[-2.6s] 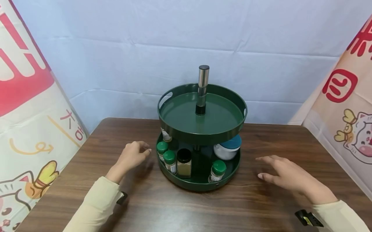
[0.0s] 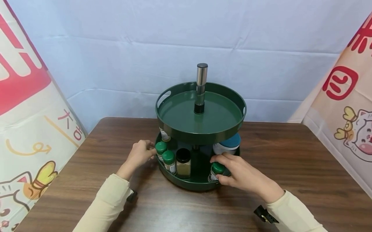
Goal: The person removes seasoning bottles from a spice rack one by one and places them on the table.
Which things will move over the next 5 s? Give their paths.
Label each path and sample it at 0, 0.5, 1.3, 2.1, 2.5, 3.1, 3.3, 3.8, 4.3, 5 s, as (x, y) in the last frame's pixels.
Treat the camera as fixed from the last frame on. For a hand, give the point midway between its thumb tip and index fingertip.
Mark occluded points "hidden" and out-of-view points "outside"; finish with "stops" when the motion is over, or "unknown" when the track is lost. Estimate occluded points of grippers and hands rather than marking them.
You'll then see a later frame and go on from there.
green-capped spice bottle: (216, 172) (216, 172) (226, 162) (235, 158) (246, 154) (255, 153) (257, 153) (262, 154) (261, 156) (257, 156)
right hand: (217, 169) (217, 169) (230, 161) (239, 153) (251, 149) (260, 148) (262, 148) (268, 149) (267, 151) (264, 151)

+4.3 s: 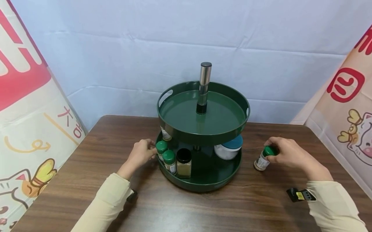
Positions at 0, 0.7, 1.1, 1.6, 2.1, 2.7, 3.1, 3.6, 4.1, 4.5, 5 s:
right hand: (269, 153) (266, 153) (266, 151) (265, 150) (263, 152) (253, 160) (243, 166) (228, 168) (216, 168) (206, 167) (195, 164)

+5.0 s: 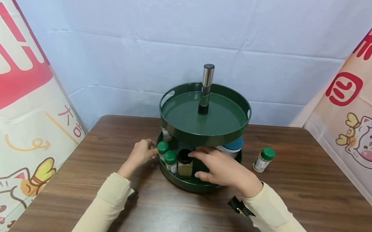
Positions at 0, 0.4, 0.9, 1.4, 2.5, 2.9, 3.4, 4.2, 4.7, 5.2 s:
black-capped square spice jar: (185, 164) (185, 164) (185, 166) (185, 166) (187, 167) (191, 171) (202, 173) (225, 173) (238, 176) (245, 176)
right hand: (196, 165) (187, 161) (183, 162) (184, 163) (187, 165) (191, 169) (206, 174) (229, 174) (241, 174) (250, 175)

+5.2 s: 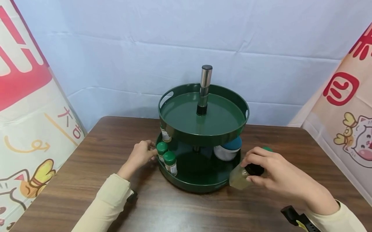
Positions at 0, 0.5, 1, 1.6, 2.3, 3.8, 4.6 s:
black-capped square spice jar: (244, 176) (254, 181) (267, 184) (277, 180) (283, 169) (283, 165) (285, 163)
right hand: (248, 174) (255, 176) (266, 177) (281, 174) (286, 162) (283, 156) (277, 156)

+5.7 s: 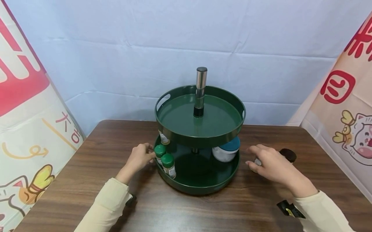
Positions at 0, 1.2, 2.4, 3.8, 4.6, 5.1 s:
right hand: (251, 158) (242, 166) (242, 168) (242, 170) stops

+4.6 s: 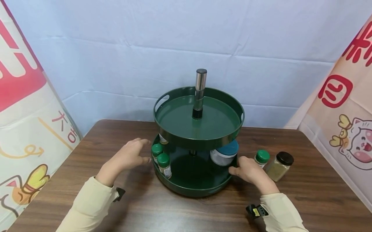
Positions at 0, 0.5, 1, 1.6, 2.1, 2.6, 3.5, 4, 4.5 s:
green-capped spice bottle: (157, 153) (157, 153) (158, 153) (158, 154) (157, 154) (154, 150) (144, 150) (136, 152) (124, 153)
left hand: (155, 151) (161, 150) (164, 151) (164, 152) (162, 153) (158, 148) (148, 146) (140, 146) (128, 147)

